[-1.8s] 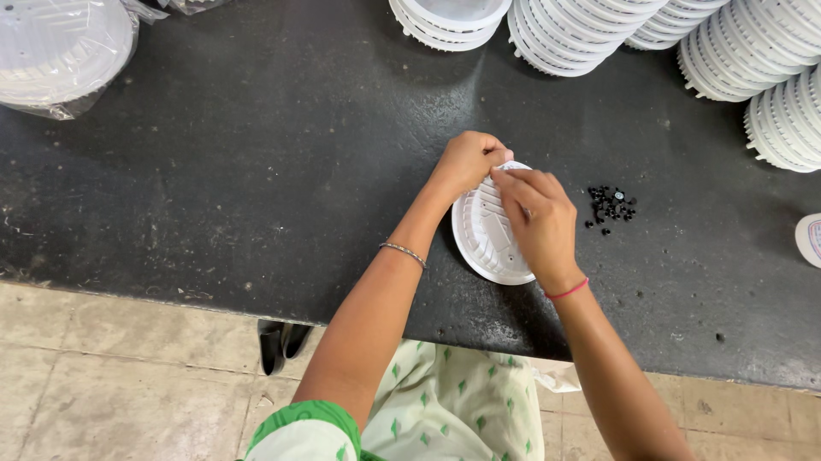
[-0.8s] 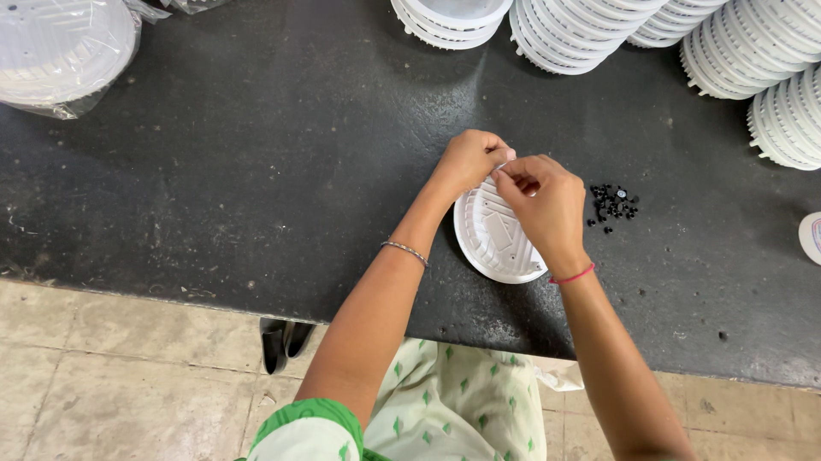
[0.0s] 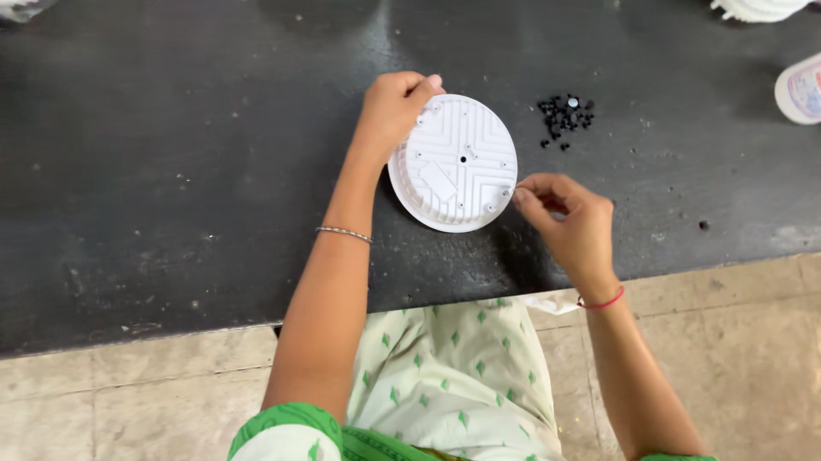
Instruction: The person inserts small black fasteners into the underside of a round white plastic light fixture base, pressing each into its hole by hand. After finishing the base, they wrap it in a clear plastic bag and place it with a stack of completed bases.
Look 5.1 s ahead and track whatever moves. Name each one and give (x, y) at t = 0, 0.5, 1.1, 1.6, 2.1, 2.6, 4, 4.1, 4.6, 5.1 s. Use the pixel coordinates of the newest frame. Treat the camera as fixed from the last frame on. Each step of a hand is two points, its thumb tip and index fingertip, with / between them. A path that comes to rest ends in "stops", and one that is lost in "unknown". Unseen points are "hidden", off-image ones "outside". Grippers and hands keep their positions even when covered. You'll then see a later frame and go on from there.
right hand: (520, 192)/(525, 185) (523, 205)/(526, 191) (521, 215)/(522, 201) (521, 211)/(526, 198) (517, 196)/(524, 189) (512, 212)/(514, 203) (523, 225)/(511, 208) (523, 227)/(510, 211) (532, 222)/(531, 207) (510, 212)/(512, 202)

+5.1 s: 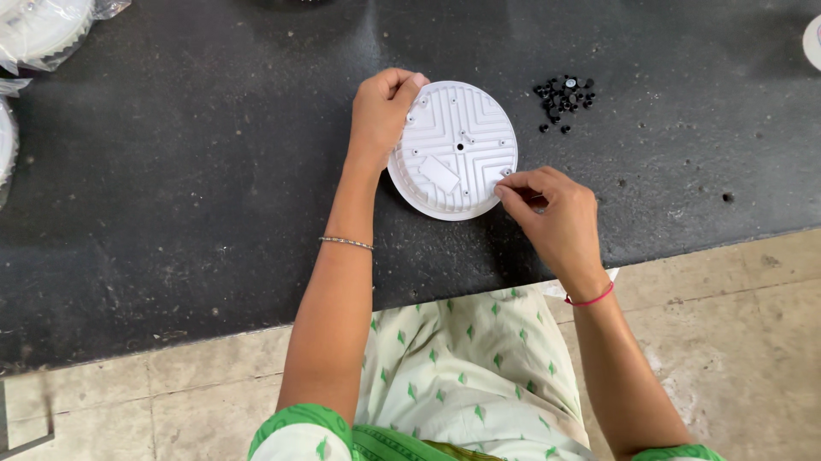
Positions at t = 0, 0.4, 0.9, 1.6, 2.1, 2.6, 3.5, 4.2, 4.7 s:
round white plastic fixture base: (453, 151) (451, 140) (438, 142) (448, 164) (452, 164) stops
small black plug: hidden hidden hidden (555, 122) (553, 135) (547, 125) (459, 157) stops
small silver metal insert: hidden hidden (568, 171) hidden hidden hidden (589, 160) stops
left hand: (420, 77)/(428, 85) (419, 65)/(430, 56) (402, 71)/(412, 72) (424, 94)/(428, 99) (426, 94)/(429, 102) (429, 90)/(428, 93) stops
right hand: (502, 190)/(505, 181) (503, 191)/(511, 184) (578, 173)/(584, 166) (558, 122)/(566, 117) (563, 139)/(567, 129) (548, 128)/(551, 114) (466, 164)/(459, 150) (478, 174)/(460, 157) (490, 180)/(464, 167)

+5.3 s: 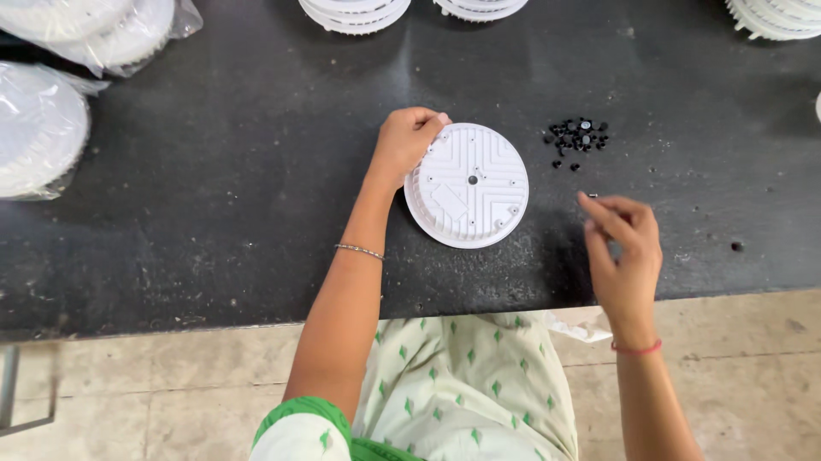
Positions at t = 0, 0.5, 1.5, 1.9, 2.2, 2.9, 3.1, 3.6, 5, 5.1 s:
round white plastic fixture base: (466, 186) (446, 35) outside outside stops
pair of round white plastic fixture bases: (28, 131) (28, 131) (28, 131) (28, 131) (28, 131) (7, 123) (57, 131) (419, 200) (589, 224) (578, 224)
clear plastic bag: (33, 132) (33, 132) (33, 132) (33, 132) (33, 132) (16, 125) (65, 130) (426, 203) (574, 218) (567, 221)
left hand: (443, 120)/(445, 128) (433, 32)/outside outside outside outside outside (48, 103)/outside (388, 187)/(345, 149) (544, 208)/(542, 205) (510, 189)/(505, 190)
right hand: (590, 224)/(585, 199) (598, 240)/(594, 229) (590, 235)/(589, 229) (589, 221)/(585, 220) (596, 214)/(587, 212) (589, 210)/(584, 210) (583, 208)/(578, 206) (519, 250)/(522, 230) (585, 240)/(594, 231) (604, 245)/(608, 237)

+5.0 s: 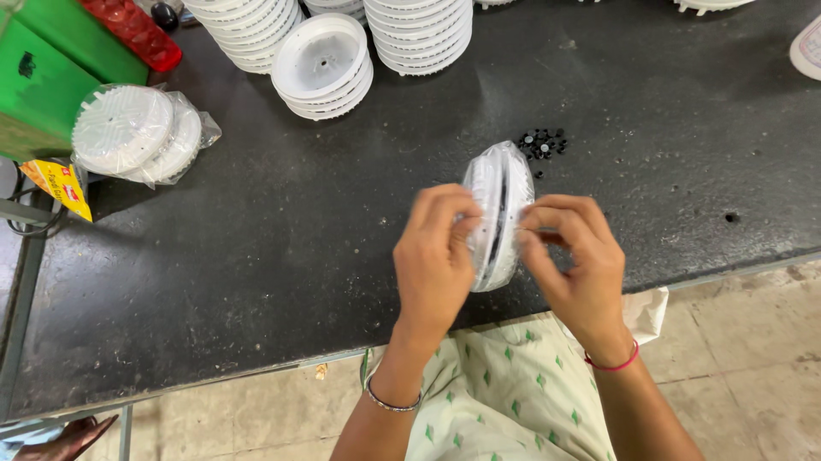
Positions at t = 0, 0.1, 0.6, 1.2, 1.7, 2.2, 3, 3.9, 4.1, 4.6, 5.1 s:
pair of round white plastic fixture bases: (498, 218) (491, 219) (466, 240) (465, 258) (475, 254) (477, 244) (436, 208) stops
clear plastic bag: (498, 215) (494, 219) (492, 248) (477, 258) (499, 249) (400, 253) (374, 284) (506, 358) (573, 356) hidden hidden
left hand: (472, 212)/(469, 210) (439, 202)/(435, 204) (436, 211)/(435, 214) (494, 244)/(487, 237) (408, 265)/(405, 282) (329, 268)/(335, 272) (356, 288)/(327, 272) (507, 371)/(504, 329) (546, 422)/(533, 349) (535, 401)/(530, 365) (561, 408)/(556, 374)
right hand: (529, 235)/(532, 224) (552, 236)/(552, 228) (568, 244)/(567, 233) (543, 259)/(551, 230) (542, 259)/(538, 253) (541, 238)/(535, 241) (508, 225)/(513, 209) (528, 389)/(521, 350) (580, 369)/(580, 349) (601, 276)/(610, 278) (594, 286)/(601, 288)

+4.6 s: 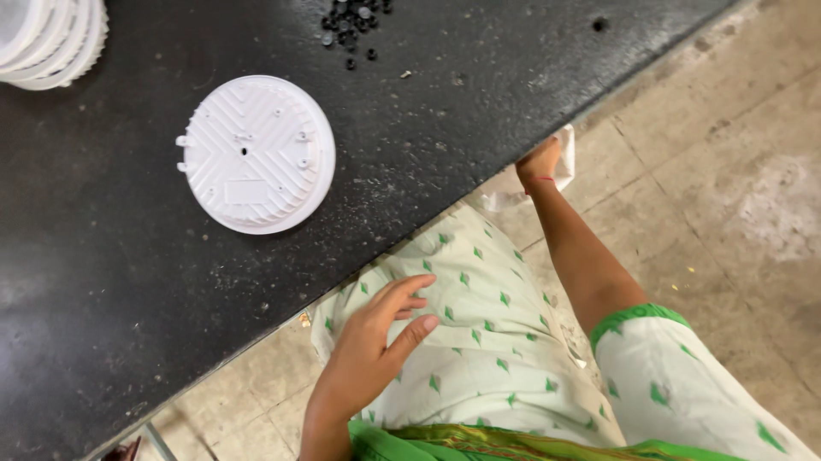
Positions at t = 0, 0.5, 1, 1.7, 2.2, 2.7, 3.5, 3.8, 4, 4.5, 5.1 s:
pair of round white plastic fixture bases: (258, 154) (258, 154) (264, 149) (287, 139) (255, 122) (244, 127) (259, 159) (273, 164) (276, 158) stops
left hand: (436, 319)/(431, 279) (462, 315)/(458, 277) (352, 208)/(322, 165) (338, 191)/(347, 157) (311, 165)/(313, 137) (138, 57)/(131, 41) (217, 116)/(207, 96) (197, 120)/(204, 126) (206, 122)/(210, 112) (203, 124)/(212, 111) (200, 119)/(213, 107)
right hand: (510, 134)/(519, 132) (508, 146)/(516, 145) (507, 141)/(516, 140) (487, 134)/(495, 132) (486, 135)/(495, 132) (496, 158)/(504, 154) (334, 165)/(336, 142) (332, 130)/(324, 113) (309, 99)/(300, 88) (361, 42)/(355, 28) (357, 47)/(347, 33)

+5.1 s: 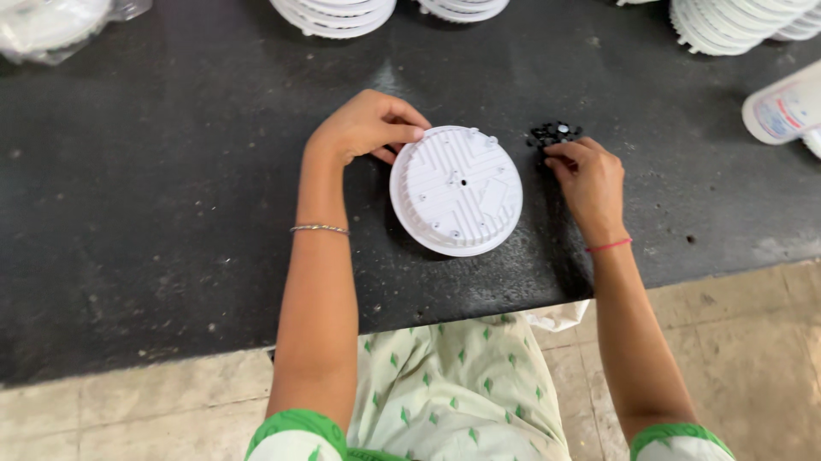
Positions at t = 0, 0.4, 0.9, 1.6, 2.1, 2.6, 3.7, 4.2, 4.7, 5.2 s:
small black plug: (543, 152) (535, 142) (466, 178) (468, 180) (469, 179) (467, 180) hidden (464, 177) stops
right hand: (550, 159)/(551, 147) (543, 146)/(542, 137) (475, 186)/(475, 179) (490, 177)/(486, 163) (474, 186)/(452, 90) (470, 189)/(440, 101) (461, 171)/(449, 109) (528, 136)/(539, 80) (580, 201)/(582, 188) (578, 200)/(576, 188)

